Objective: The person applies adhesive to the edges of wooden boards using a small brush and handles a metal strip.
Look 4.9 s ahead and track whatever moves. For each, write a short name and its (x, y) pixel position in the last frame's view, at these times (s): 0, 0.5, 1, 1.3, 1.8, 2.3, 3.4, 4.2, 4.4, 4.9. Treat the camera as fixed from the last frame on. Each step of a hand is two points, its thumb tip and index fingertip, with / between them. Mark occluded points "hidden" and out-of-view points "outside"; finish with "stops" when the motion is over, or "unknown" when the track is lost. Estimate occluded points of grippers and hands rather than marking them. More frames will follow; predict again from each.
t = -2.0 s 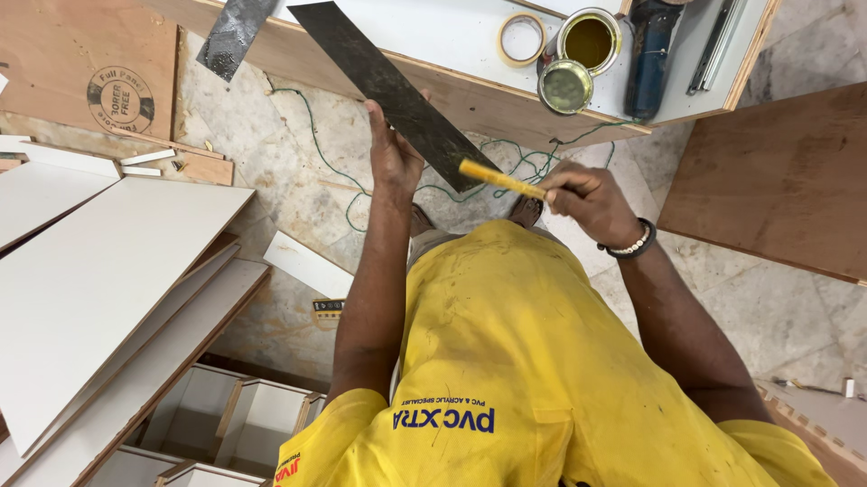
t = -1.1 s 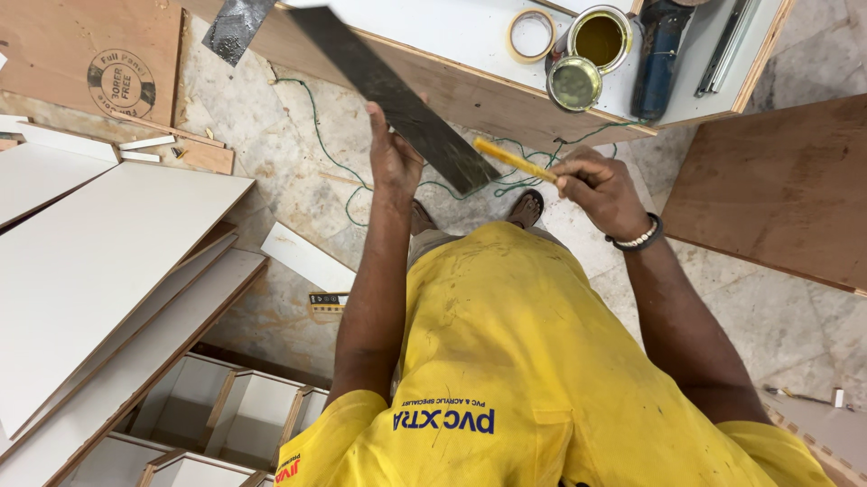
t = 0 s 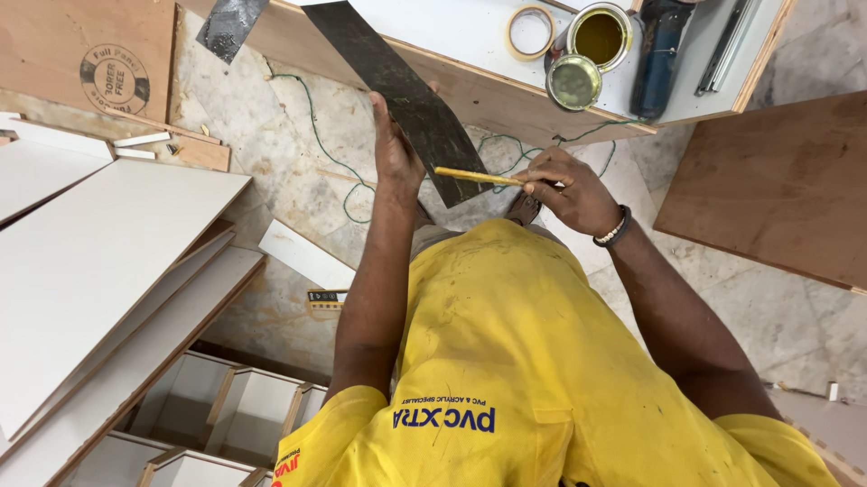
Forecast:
dark laminate strip: (404, 99) (403, 82) (438, 95) (409, 98) (399, 106) (450, 99) (414, 52) (413, 16) (401, 35) (401, 35)
small yellow glue brush: (480, 177) (516, 174) (476, 138) (469, 176) (498, 210) (609, 122) (596, 31) (698, 16) outside outside
left hand: (371, 98)/(410, 82) (376, 88)/(406, 72) (407, 96)/(448, 85) (379, 107)/(419, 93) (364, 111)/(402, 94) (421, 106)/(462, 96) (396, 11)/(400, 43) (406, 4)/(383, 10) outside outside
right hand: (527, 189)/(517, 180) (551, 195)/(543, 185) (518, 162)/(511, 151) (515, 192)/(507, 181) (537, 223)/(527, 216) (634, 159)/(622, 157) (612, 59)/(595, 61) (687, 50)/(682, 60) outside/(660, 2) outside

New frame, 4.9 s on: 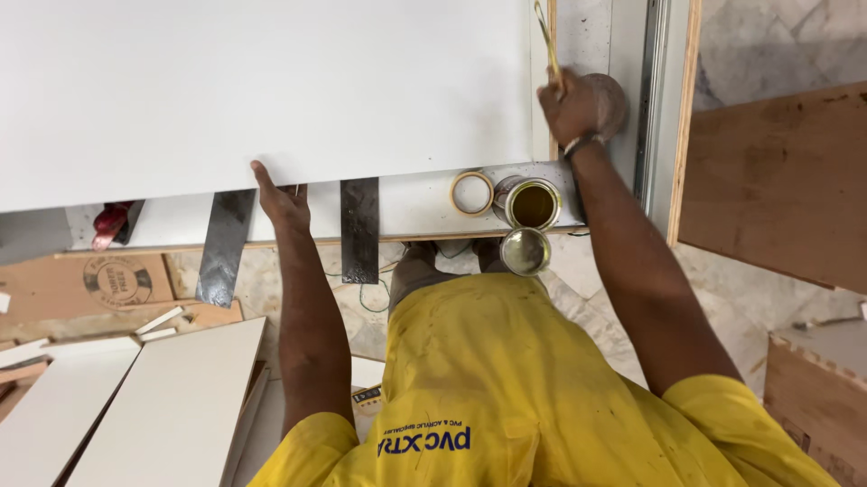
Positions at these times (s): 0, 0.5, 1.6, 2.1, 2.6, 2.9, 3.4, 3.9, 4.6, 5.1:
small yellow glue brush: (549, 47) (556, 4) outside hidden hidden hidden hidden (845, 230) (573, 219) (542, 199)
large white panel with plywood ends: (284, 88) (257, 92) (242, 79) (369, 72) (400, 102) (401, 81) (414, 100) (383, 111) stops
left hand: (254, 167)/(269, 162) (241, 157)/(268, 161) (228, 150)/(241, 156) (328, 159)/(343, 162) (400, 179)/(383, 157) (365, 162)/(378, 158) (410, 234)/(411, 225) (540, 290)/(482, 241) (517, 269)/(510, 253) (470, 269)/(470, 263)
right hand: (544, 92)/(556, 77) (543, 52)/(562, 50) outside unknown

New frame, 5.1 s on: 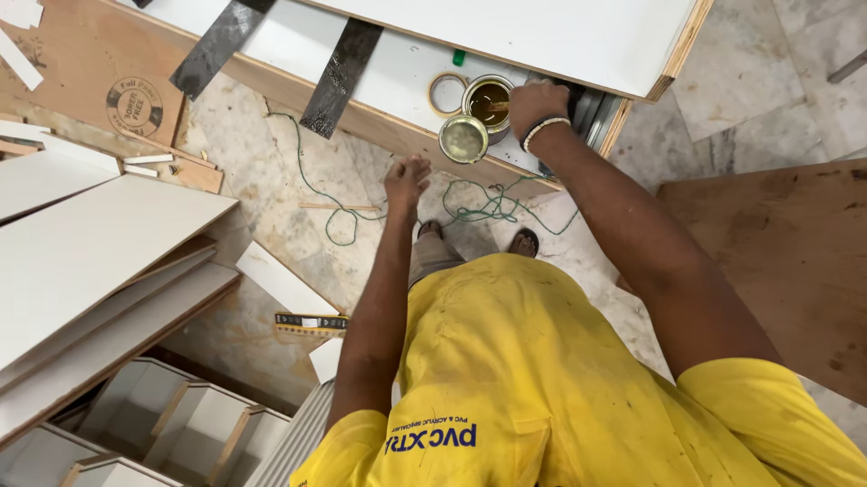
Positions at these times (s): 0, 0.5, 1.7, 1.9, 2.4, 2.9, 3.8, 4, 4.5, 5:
small yellow glue brush: (503, 106) (513, 129) (512, 135) (504, 126) (496, 120) (731, 88) (674, 13) (660, 17) (668, 23) (642, 48)
large white panel with plywood ends: (542, 30) (542, 30) (542, 30) (542, 30) (542, 30) (542, 30) outside outside stops
left hand: (413, 158)/(418, 159) (415, 159)/(421, 160) (417, 124)/(422, 125) (418, 122)/(424, 123) (415, 104)/(423, 107) (500, 55)/(508, 56) (674, 84)/(675, 44) (672, 79)/(671, 43) (677, 76)/(678, 41) (669, 80)/(669, 44)
right hand: (522, 107)/(524, 109) (532, 165)/(534, 152) (515, 155)/(498, 161) (513, 155)/(500, 157) (511, 153)/(491, 154) (711, 123)/(682, 122) (673, 51)/(664, 49) (659, 52)/(650, 53) (677, 53)/(660, 58) (653, 73)/(641, 83)

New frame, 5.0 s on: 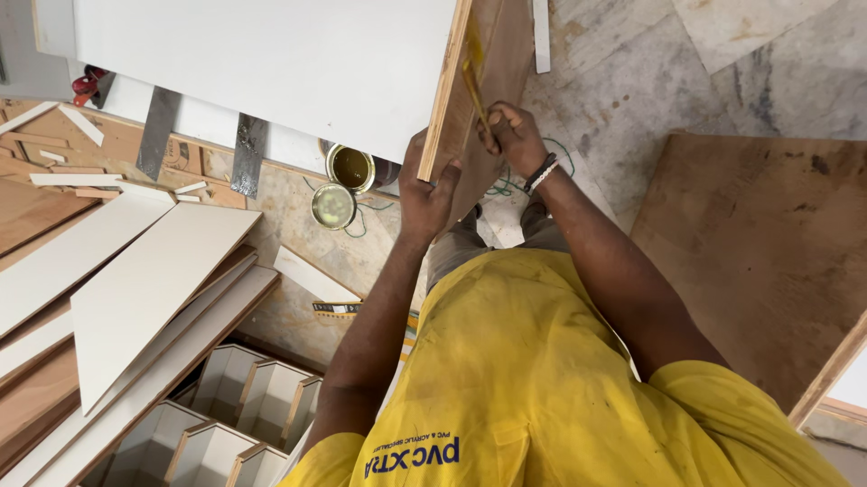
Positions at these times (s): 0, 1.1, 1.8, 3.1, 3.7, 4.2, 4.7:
small yellow glue brush: (474, 92) (494, 36) outside outside outside outside outside
large white panel with plywood ends: (264, 58) (260, 30) (272, 30) (277, 44) (286, 47) stops
left hand: (454, 163)/(443, 129) (445, 154)/(441, 114) (402, 81)/(453, 66) (405, 73)/(450, 74) stops
right hand: (491, 117)/(485, 127) (505, 67)/(496, 68) outside outside outside outside outside

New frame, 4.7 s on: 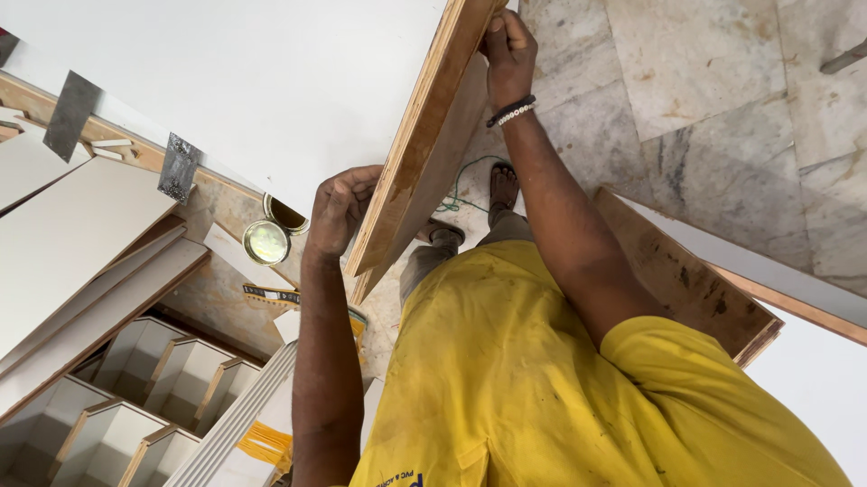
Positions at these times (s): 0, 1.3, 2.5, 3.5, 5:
small yellow glue brush: (497, 8) (463, 56) (485, 30) (513, 58) (452, 125)
large white panel with plywood ends: (230, 78) (237, 82) (231, 98) (194, 99) (180, 138)
right hand: (497, 21)/(480, 10) (468, 91)/(462, 104) (485, 38)/(476, 24) (509, 79)/(508, 66) (451, 140)/(447, 132)

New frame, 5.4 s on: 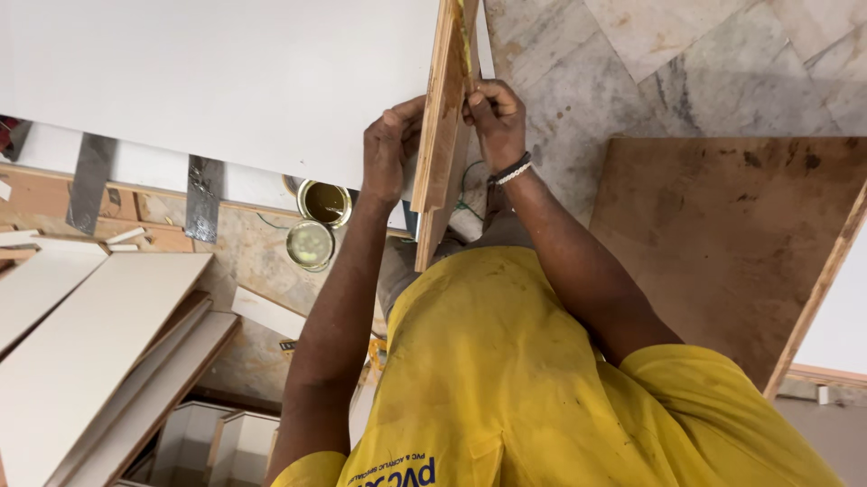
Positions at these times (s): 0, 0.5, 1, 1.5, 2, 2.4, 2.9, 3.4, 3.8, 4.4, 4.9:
small yellow glue brush: (466, 57) (445, 104) (444, 113) (484, 112) (479, 173) (368, 247) (340, 213) (341, 214) (346, 222) (340, 230) (404, 225)
large white panel with plywood ends: (224, 78) (231, 78) (246, 99) (233, 126) (314, 173) (313, 210) stops
left hand: (387, 113)/(428, 97) (380, 116)/(425, 98) (370, 138)/(420, 114) (370, 159)/(420, 130) (374, 190)/(418, 152) (336, 284)/(376, 263) (297, 296)/(330, 273) (307, 295)/(335, 276) (322, 286)/(350, 269) (332, 281)/(358, 264) (344, 287)/(374, 271)
right hand: (474, 92)/(467, 90) (465, 150)/(461, 146) (458, 159)/(461, 153) (491, 154)/(492, 149) (491, 225)/(490, 212) (415, 283)/(411, 268) (367, 223)/(363, 207) (371, 242)/(376, 237) (373, 247)/(368, 255) (363, 253)/(358, 260) (414, 268)/(402, 262)

